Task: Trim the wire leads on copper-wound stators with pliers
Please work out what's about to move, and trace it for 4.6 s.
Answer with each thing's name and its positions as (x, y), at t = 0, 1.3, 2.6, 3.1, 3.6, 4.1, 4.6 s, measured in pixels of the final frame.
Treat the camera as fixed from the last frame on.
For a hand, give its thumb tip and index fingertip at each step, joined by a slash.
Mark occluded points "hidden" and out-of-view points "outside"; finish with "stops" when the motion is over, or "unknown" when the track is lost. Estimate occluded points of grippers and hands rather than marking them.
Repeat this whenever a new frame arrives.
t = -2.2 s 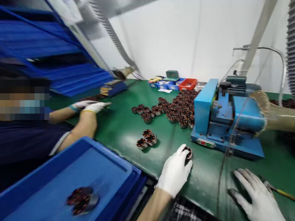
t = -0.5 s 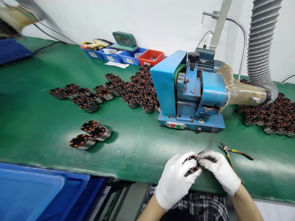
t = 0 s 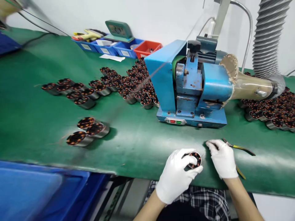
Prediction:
copper-wound stator: (194, 160) (198, 161) (193, 164) (200, 178) (199, 171) (197, 168) (190, 161)
left hand: (199, 167)/(196, 166) (209, 172)/(204, 144) (200, 172)/(200, 154) (194, 183)/(214, 172) (207, 181)/(210, 161) (205, 180)/(213, 180) (196, 169)/(196, 156)
right hand: (209, 145)/(208, 147) (206, 166)/(197, 151) (210, 163)/(201, 163) (213, 167)/(214, 176) (217, 168)/(213, 162) (214, 161)/(210, 166) (215, 158)/(207, 160)

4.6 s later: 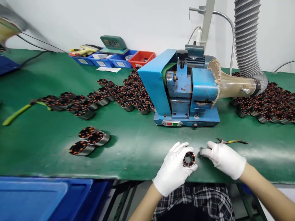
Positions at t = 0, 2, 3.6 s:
yellow-handled cutting pliers: (228, 142) (243, 152) (235, 145)
left hand: (194, 166)/(193, 154) (193, 167)/(191, 147) unknown
right hand: (212, 154)/(204, 157) (238, 154)/(238, 140) (232, 156)/(227, 150)

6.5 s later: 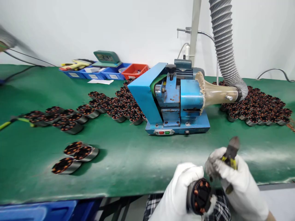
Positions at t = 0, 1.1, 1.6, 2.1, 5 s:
copper-wound stator: (200, 196) (185, 203) (189, 178) (200, 178) hidden
copper-wound stator: (86, 153) (86, 153) (86, 153) (86, 153) (139, 165)
yellow-handled cutting pliers: (230, 158) (219, 177) (215, 149) stops
left hand: (203, 204)/(205, 172) outside/(193, 194) (203, 187)/(194, 160) (185, 157)/(199, 164) (146, 165)/(144, 165)
right hand: (216, 159)/(215, 160) (207, 185)/(207, 195) (199, 180)/(196, 157) (196, 186)/(205, 162) (188, 172)/(186, 169)

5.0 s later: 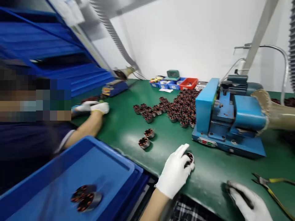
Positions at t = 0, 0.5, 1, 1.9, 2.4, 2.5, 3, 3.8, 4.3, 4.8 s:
copper-wound stator: (189, 160) (229, 177) (229, 182) (225, 182) (235, 190) (234, 189) (236, 189) (239, 189) (248, 192) (244, 187)
left hand: (190, 163)/(189, 162) (230, 192)/(221, 158) (231, 196)/(227, 168) (232, 199)/(229, 173) (252, 216)/(237, 168) (244, 200)/(238, 176) (237, 189)/(239, 194) (240, 202)/(241, 185) (247, 220)/(259, 216) (250, 211)/(259, 198)
right hand: (229, 194)/(227, 188) (229, 176)/(228, 169) (247, 172)/(246, 176) (271, 183)/(267, 180) unknown

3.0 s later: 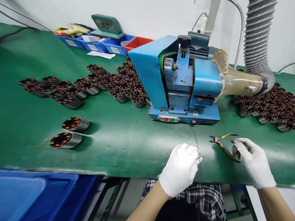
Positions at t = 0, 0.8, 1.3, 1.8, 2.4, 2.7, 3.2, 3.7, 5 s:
copper-wound stator: (193, 162) (193, 162) (198, 165) (194, 163) (194, 159) (187, 158) hidden hidden (190, 160)
yellow-handled cutting pliers: (223, 143) (223, 143) (223, 143) (223, 143) (223, 143) (222, 142) (228, 145) (218, 174) hidden
left hand: (196, 159)/(197, 162) (198, 170)/(199, 155) (202, 188)/(211, 184) (204, 180)/(212, 170) (191, 162)/(198, 151) (191, 166)/(192, 153) (197, 160)/(202, 161) (197, 164)/(201, 168) (200, 171)/(189, 145)
right hand: (226, 147)/(224, 148) (208, 157)/(201, 162) (212, 161)/(207, 167) (213, 164)/(208, 168) (200, 150)/(197, 161) (223, 146)/(219, 148) (224, 148)/(230, 141) (216, 187)/(212, 189) unknown

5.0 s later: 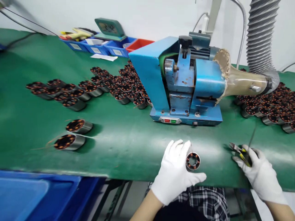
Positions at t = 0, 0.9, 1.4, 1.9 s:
copper-wound stator: (193, 161) (209, 187) (211, 204) (215, 197)
left hand: (203, 173)/(191, 146) (212, 193)/(215, 171) (200, 210)/(217, 185) outside/(216, 171)

